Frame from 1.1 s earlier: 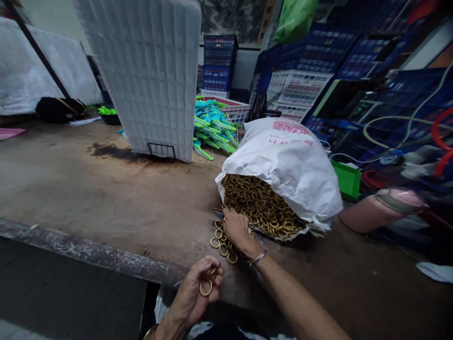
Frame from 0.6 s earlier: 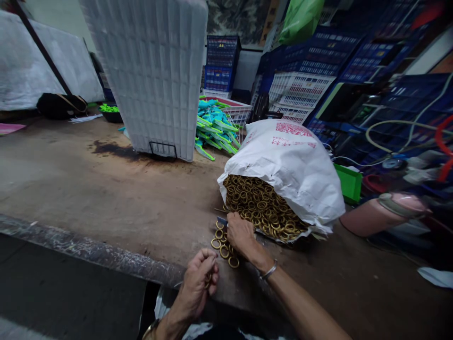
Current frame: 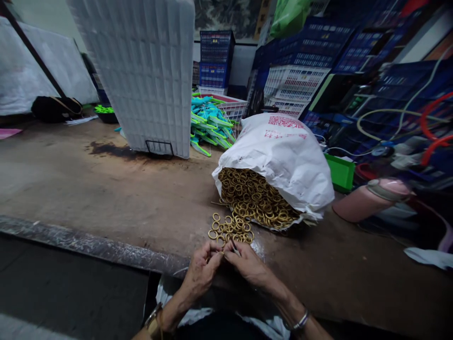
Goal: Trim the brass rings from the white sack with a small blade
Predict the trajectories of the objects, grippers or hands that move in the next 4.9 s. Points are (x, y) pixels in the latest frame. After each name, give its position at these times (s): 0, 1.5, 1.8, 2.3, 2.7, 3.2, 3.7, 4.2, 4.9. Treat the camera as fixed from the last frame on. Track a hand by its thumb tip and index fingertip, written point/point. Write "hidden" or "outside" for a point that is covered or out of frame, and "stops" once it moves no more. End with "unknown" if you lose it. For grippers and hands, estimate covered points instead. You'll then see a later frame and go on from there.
small dark blade: (234, 246) (223, 257) (224, 259) (222, 221) (213, 213) (214, 214) (232, 241) (235, 257) (235, 245)
handful of brass rings: hidden hidden hidden (208, 281) (201, 274) hidden hidden hidden hidden
brass ring: (222, 250) (220, 250) (220, 250) (216, 262) hidden hidden hidden hidden hidden
left hand: (224, 252)/(223, 255) (220, 249)/(221, 254) (221, 250)/(220, 260) (215, 254)/(218, 264) (206, 250)/(210, 258) (210, 246)/(209, 248) (223, 259)/(228, 251) (223, 258)/(226, 264) (223, 251)/(223, 261)
right hand: (224, 252)/(227, 257) (233, 264)/(222, 257) (235, 259)/(226, 256) (230, 228)/(226, 223) (216, 217)/(218, 214) (218, 220)/(216, 218) (223, 251)/(222, 252) (224, 251)/(228, 258) (226, 246)/(225, 255)

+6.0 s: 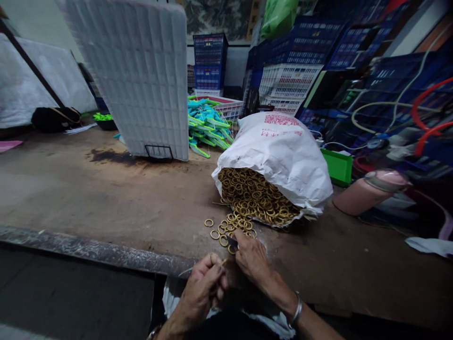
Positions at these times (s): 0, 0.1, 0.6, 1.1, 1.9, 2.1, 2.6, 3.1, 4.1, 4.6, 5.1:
small dark blade: (232, 242) (225, 234) (205, 220) (211, 222) (229, 245) (231, 246) (232, 244) (220, 257) (228, 253) (226, 253) (219, 259)
handful of brass rings: hidden (209, 281) (200, 273) hidden hidden hidden hidden hidden hidden hidden hidden
brass ring: (209, 223) (209, 223) hidden hidden (218, 249) (219, 250) (220, 251) (217, 248) (218, 256) stops
left hand: (221, 260)/(221, 271) (216, 255)/(222, 268) (203, 249)/(207, 256) (201, 239)/(200, 242) (219, 251)/(218, 259) (218, 249)/(217, 258) (219, 249)/(215, 261) (217, 249)/(215, 258) (218, 256)/(218, 264) (219, 254)/(217, 261) (219, 255)/(215, 265)
right hand: (243, 248)/(233, 242) (236, 241)/(226, 235) (209, 225)/(209, 220) (212, 228)/(211, 225) (220, 242)/(224, 254) (220, 243)/(223, 252) (222, 240)/(224, 252) (232, 260)/(222, 256) (218, 246)/(222, 260) (226, 253)/(222, 256) (229, 259)/(221, 257)

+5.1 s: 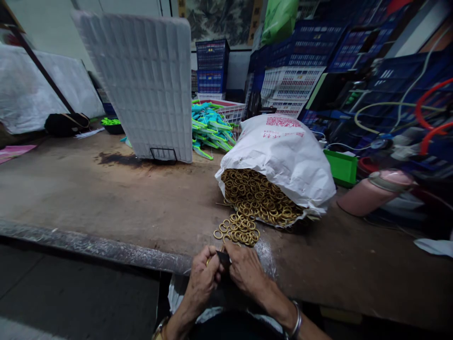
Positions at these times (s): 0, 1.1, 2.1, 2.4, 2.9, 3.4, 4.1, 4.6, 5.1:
small dark blade: (223, 258) (217, 238) (237, 227) (237, 229) (238, 231) (231, 246) (244, 252) (238, 252) (238, 251)
brass ring: (220, 251) (206, 301) hidden hidden hidden hidden hidden hidden hidden
brass ring: hidden hidden (226, 237) (226, 240) (228, 242) (227, 240) (208, 300) hidden hidden
left hand: (223, 252)/(220, 262) (212, 292)/(209, 309) (225, 236)/(224, 233) (227, 236)/(225, 239) (229, 239)/(229, 249) (226, 241)/(223, 248) (211, 296)/(208, 303) (207, 289)/(200, 291) (220, 294)/(218, 308)
right hand: (233, 258)/(225, 256) (226, 239)/(220, 235) (229, 235)/(230, 239) (228, 231)/(230, 238) (228, 232)/(231, 243) (238, 252)/(229, 249) (247, 255)/(241, 250) (249, 258)/(240, 252) (244, 255)/(240, 250)

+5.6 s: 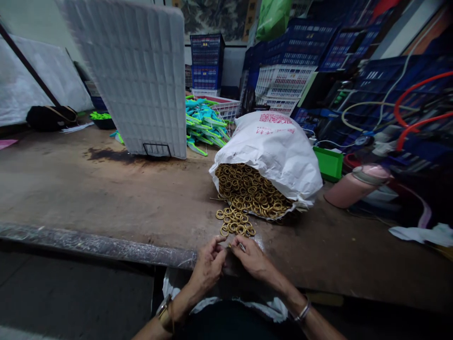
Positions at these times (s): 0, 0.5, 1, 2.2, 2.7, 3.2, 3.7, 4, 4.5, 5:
small dark blade: (241, 247) (240, 239) (236, 238) (234, 235) (235, 233) (225, 249) (224, 250) (225, 249) (229, 237) (222, 234)
brass ring: (231, 246) (228, 248) (226, 245) (224, 242) (223, 244) (220, 241) (220, 240) (221, 240) (209, 244) (199, 257)
left hand: (229, 249)/(229, 242) (228, 247)/(231, 251) (227, 247)/(229, 251) (225, 242)/(224, 251) (223, 241)/(222, 251) (217, 242)/(216, 251) (217, 241)/(216, 252) (218, 241)/(217, 252) (209, 242)/(212, 250) (201, 238)/(202, 246)
right hand: (232, 245)/(234, 251) (228, 248)/(235, 252) (225, 239)/(229, 248) (225, 235)/(228, 247) (225, 233)/(228, 245) (233, 256)/(221, 251) (234, 254)/(223, 248) (234, 255)/(222, 249) (235, 242)/(227, 235) (233, 241)/(226, 234)

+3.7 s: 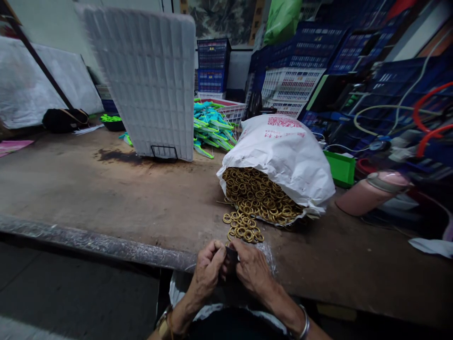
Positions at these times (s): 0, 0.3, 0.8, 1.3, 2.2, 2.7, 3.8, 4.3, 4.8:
small dark blade: (231, 255) (233, 254) (237, 242) (230, 239) (241, 234) (237, 240) (224, 220) (227, 219) (248, 236)
brass ring: (228, 245) (228, 245) (218, 249) (207, 261) hidden hidden hidden hidden hidden
brass ring: hidden hidden hidden hidden (229, 239) (229, 237) (207, 248) hidden hidden
left hand: (226, 246)/(224, 257) (227, 247)/(225, 257) (218, 247)/(220, 256) (209, 242)/(210, 251) (231, 238)/(231, 247) (227, 236)/(225, 243) (207, 242)/(209, 246) (214, 240)/(213, 248) (232, 257)/(240, 251)
right hand: (242, 260)/(231, 254) (242, 261)/(230, 254) (243, 248)/(234, 240) (241, 246)/(233, 239) (231, 233)/(234, 243) (237, 242)/(233, 245) (229, 222)/(228, 219) (232, 223)/(228, 221) (230, 249)/(236, 247)

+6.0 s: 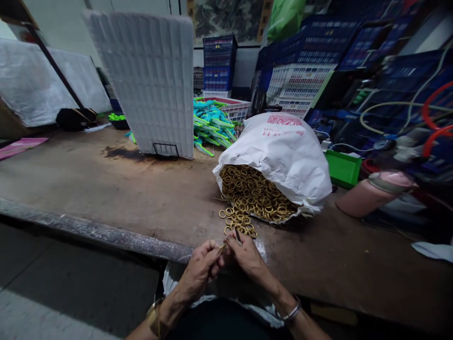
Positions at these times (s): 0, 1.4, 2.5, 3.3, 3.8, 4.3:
small dark blade: (237, 234) (217, 212) (231, 229) (229, 234) (229, 229) (222, 244)
brass ring: (223, 247) (207, 248) hidden hidden hidden hidden
left hand: (222, 246)/(220, 255) (205, 243)/(210, 243) (212, 228)/(213, 228) (218, 233)/(216, 246) stops
right hand: (227, 237)/(227, 247) (222, 215)/(222, 212) (219, 228)/(224, 233) (219, 231)/(222, 239) (221, 228)/(221, 239) (231, 250)/(221, 244)

